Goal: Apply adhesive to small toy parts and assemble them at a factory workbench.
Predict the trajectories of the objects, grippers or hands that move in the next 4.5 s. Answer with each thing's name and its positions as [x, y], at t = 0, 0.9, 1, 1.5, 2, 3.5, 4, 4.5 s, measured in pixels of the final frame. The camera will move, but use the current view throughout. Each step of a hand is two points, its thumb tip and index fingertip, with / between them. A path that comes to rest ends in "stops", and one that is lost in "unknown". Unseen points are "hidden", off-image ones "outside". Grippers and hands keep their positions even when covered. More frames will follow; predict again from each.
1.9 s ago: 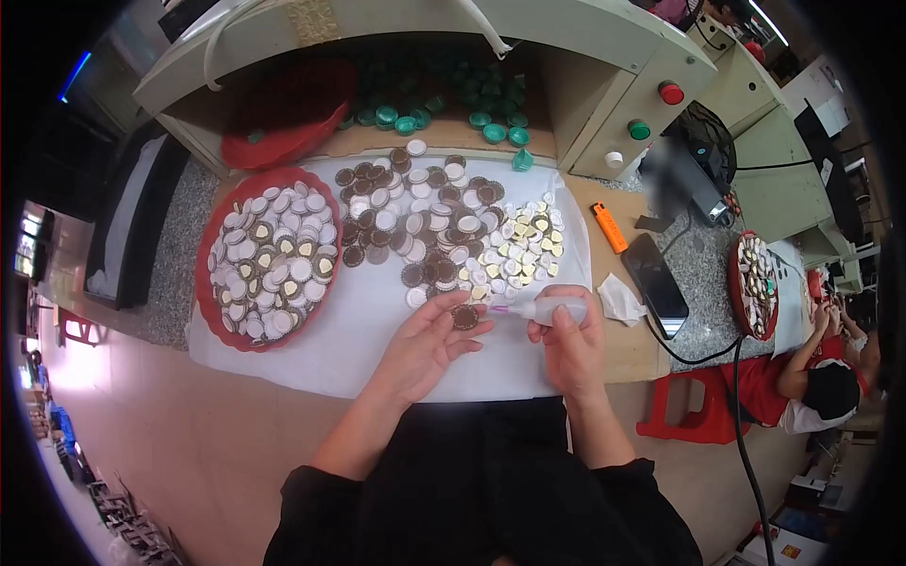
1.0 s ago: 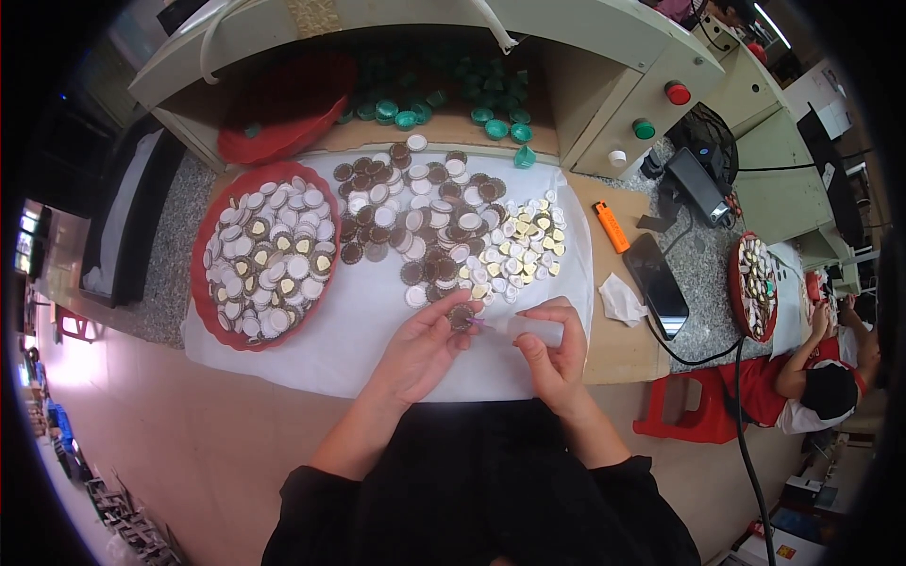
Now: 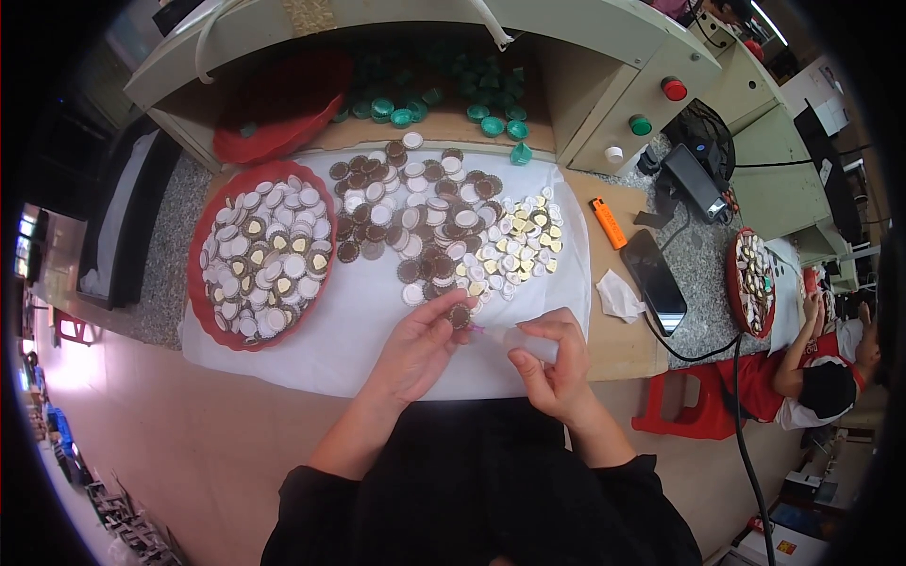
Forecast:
small glue bottle with pink nozzle: [527, 342] [590, 270] [588, 264] [583, 269] [520, 320] [511, 324] [530, 317] [518, 330]
round brown disc: [460, 316] [461, 321] [461, 321] [464, 321] [469, 329] [465, 325] [354, 295] hidden
small gold heart piece: hidden hidden hidden [547, 275] [474, 332] [465, 326] [354, 295] hidden
right hand: [513, 354]/[532, 331] [593, 263]/[583, 259] [573, 269]/[573, 262] [554, 282]/[558, 276] [486, 332]/[501, 327] [482, 332]/[476, 324] [503, 322]/[505, 309] [512, 322]/[508, 309]

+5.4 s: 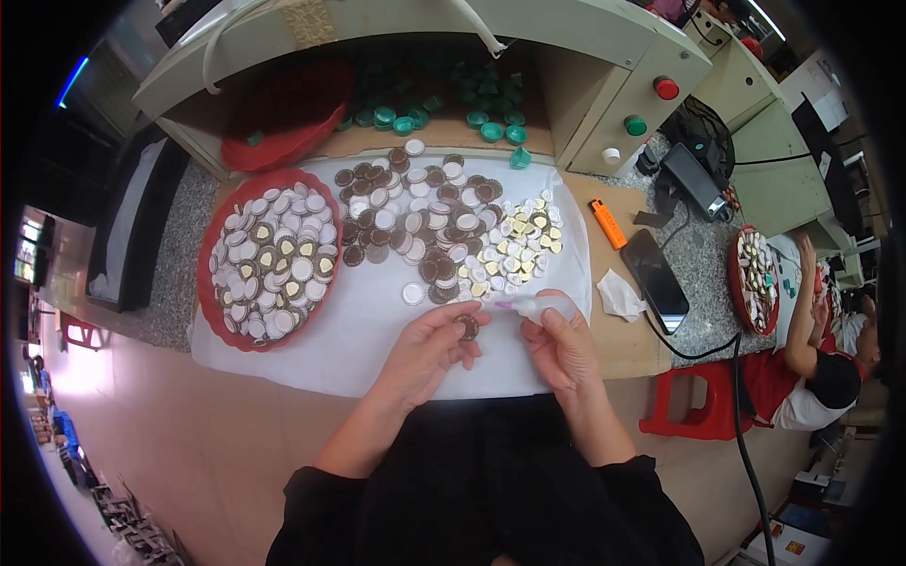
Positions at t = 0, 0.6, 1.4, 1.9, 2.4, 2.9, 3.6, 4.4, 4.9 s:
small glue bottle with pink nozzle: [546, 308] [537, 327] [526, 330] [529, 334] [524, 348] [568, 291] [529, 277] [533, 319] [520, 323]
left hand: [464, 330]/[476, 309] [446, 317]/[467, 294] [445, 318]/[469, 298] [447, 319]/[466, 296] [456, 324]/[469, 298] [452, 331]/[467, 305] stops
right hand: [548, 312]/[546, 297] [535, 337]/[542, 314] [517, 341]/[529, 318] [519, 344]/[537, 320] [509, 362]/[532, 336] [576, 295]/[569, 275] [519, 285]/[531, 281] [500, 331]/[495, 322] [484, 332]/[487, 329]

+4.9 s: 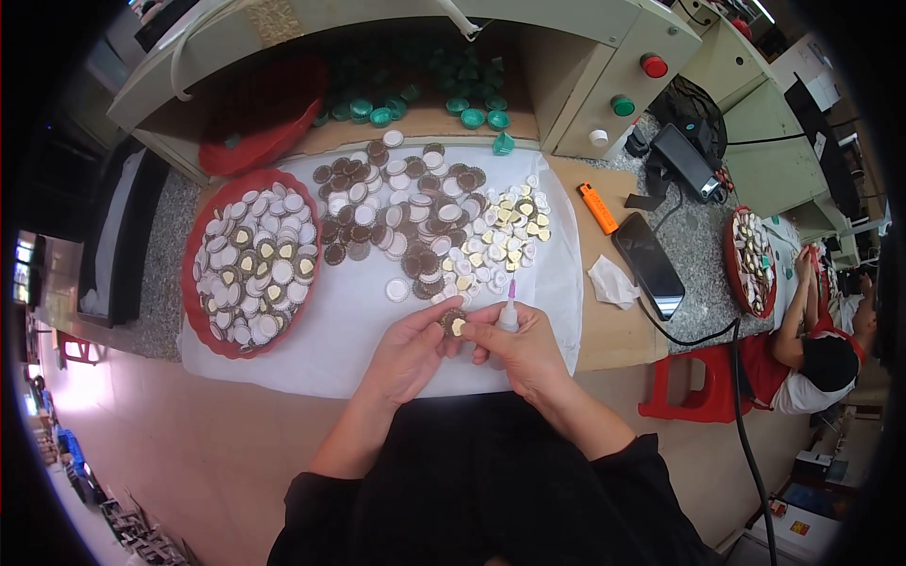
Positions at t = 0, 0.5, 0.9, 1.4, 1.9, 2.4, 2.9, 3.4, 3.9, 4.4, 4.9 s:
small gold heart piece: [459, 327] [458, 327] [454, 326] [457, 325] [455, 324] [449, 311] [452, 317] [455, 320] [457, 324] [453, 319] [458, 325]
left hand: [439, 331]/[459, 305] [445, 335]/[465, 312] [451, 338]/[459, 304] [458, 337]/[464, 309] [456, 330]/[462, 307] [450, 320]/[459, 297] [454, 326]/[463, 306] [458, 320]/[463, 307] [455, 326]/[463, 307] stops

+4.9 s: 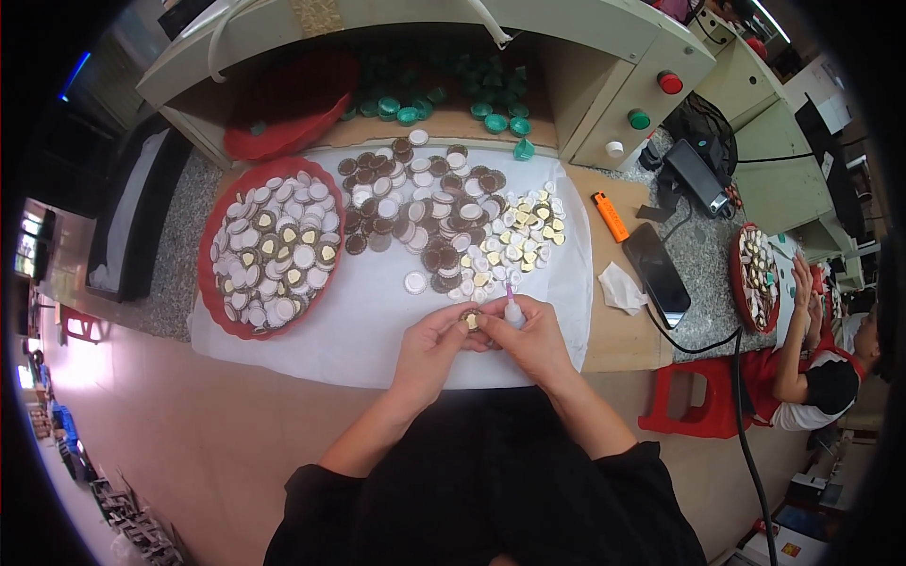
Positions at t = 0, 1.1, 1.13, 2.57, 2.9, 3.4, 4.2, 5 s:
small glue bottle with pink nozzle: [514, 313] [517, 312] [517, 312] [530, 318] [526, 318] [524, 318] [524, 329] [548, 285]
round brown disc: hidden [427, 270] [427, 271] [457, 307] [457, 307] [458, 307] [459, 308] [457, 315]
left hand: [466, 325]/[477, 308] [434, 276]/[428, 252] [434, 278]/[430, 257] [440, 305]/[467, 290] [440, 306]/[467, 291] [441, 307]/[468, 291] [447, 313]/[467, 292] [442, 320]/[465, 299]
right hand: [485, 320]/[483, 317] [520, 305]/[509, 292] [523, 305]/[514, 291] [526, 324]/[533, 304] [518, 325]/[528, 306] [513, 326]/[528, 306] [513, 338]/[531, 315] [544, 292]/[534, 273]

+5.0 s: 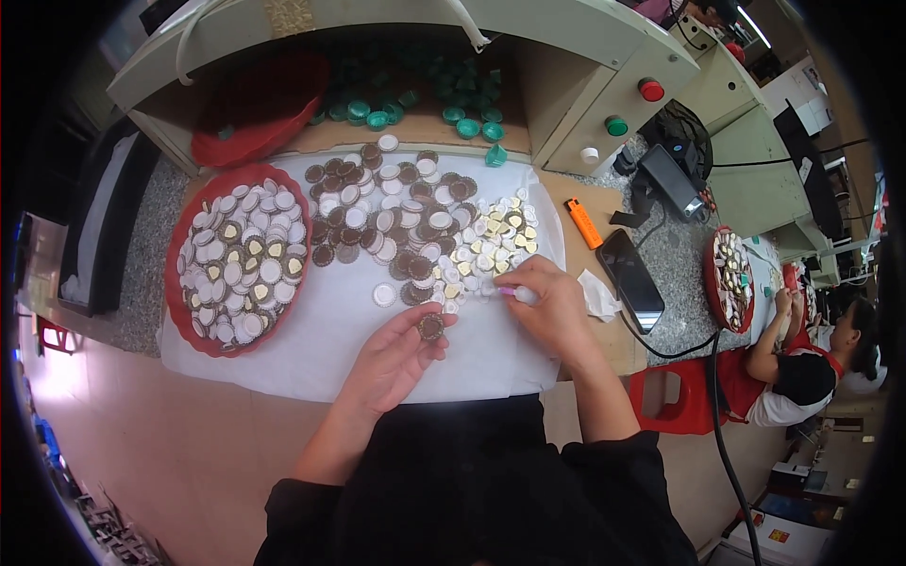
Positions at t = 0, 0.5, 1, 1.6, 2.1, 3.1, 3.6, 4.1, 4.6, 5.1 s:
small glue bottle with pink nozzle: [522, 294] [527, 290] [493, 325] [486, 320] [485, 317] [485, 325] [488, 320] [473, 322] [444, 318] [432, 333]
round brown disc: [430, 327] [434, 327] [441, 333] [444, 336] [444, 336] [439, 330] [442, 326] [435, 329] [416, 327] [408, 336]
small gold heart piece: hidden [486, 290] [449, 339] [445, 339] [445, 337] [441, 332] [438, 331] [435, 330] [415, 328] hidden
left hand: [415, 333]/[438, 310] [418, 331]/[441, 309] [427, 336]/[448, 314] [431, 339]/[453, 320] [431, 339]/[453, 323] [436, 338]/[447, 319] [445, 331]/[451, 324] [433, 338]/[438, 324] [409, 336]/[414, 321] [398, 341]/[401, 338]
right hand: [518, 301]/[508, 282] [496, 294]/[493, 286] [461, 348]/[455, 313] [455, 351]/[453, 299] [455, 345]/[451, 302] [456, 341]/[455, 335] [460, 335]/[452, 332] [450, 336]/[444, 332] [431, 335]/[430, 330] [426, 347]/[424, 339]

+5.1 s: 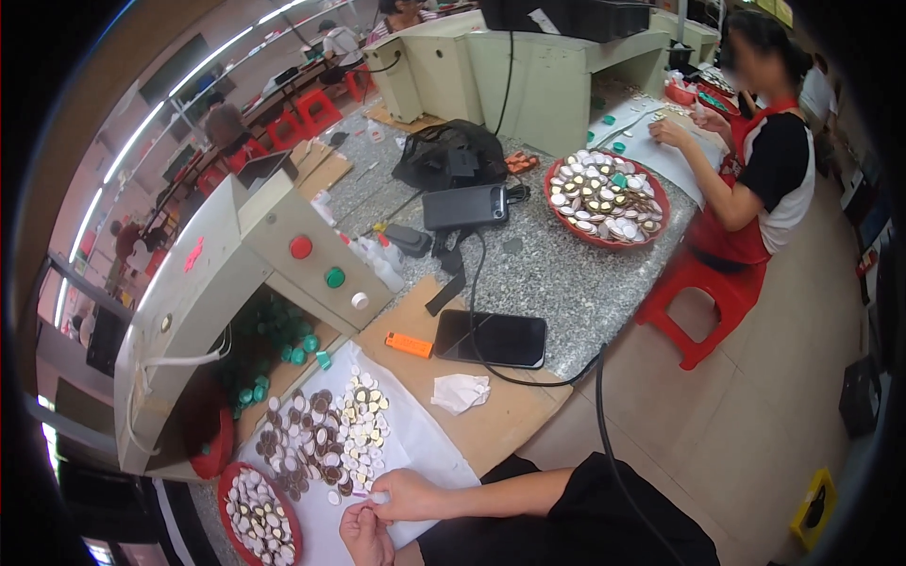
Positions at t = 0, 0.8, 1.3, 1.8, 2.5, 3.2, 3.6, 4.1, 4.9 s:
small glue bottle with pink nozzle: [379, 497] [396, 474] [395, 473] [389, 468] [387, 480] [380, 484] [383, 490] [392, 466] [386, 452]
round brown disc: hidden hidden [337, 500] [359, 500] [363, 493] [362, 493] [360, 492] [358, 493] [355, 497]
left hand: [362, 514]/[368, 510] [331, 508]/[317, 494] [325, 508]/[337, 487] [344, 497]/[356, 484] [350, 498]/[364, 476] [348, 499]/[362, 476] [349, 499]/[359, 477] [349, 501]/[357, 478] [340, 505]/[354, 480]
right hand: [378, 509]/[381, 503] [386, 486]/[386, 481] [392, 472]/[386, 461] [388, 469]/[390, 455] [387, 489]/[385, 471] [382, 491]/[375, 474] [386, 497]/[376, 481] [391, 478]/[389, 455] [384, 466]/[381, 457]

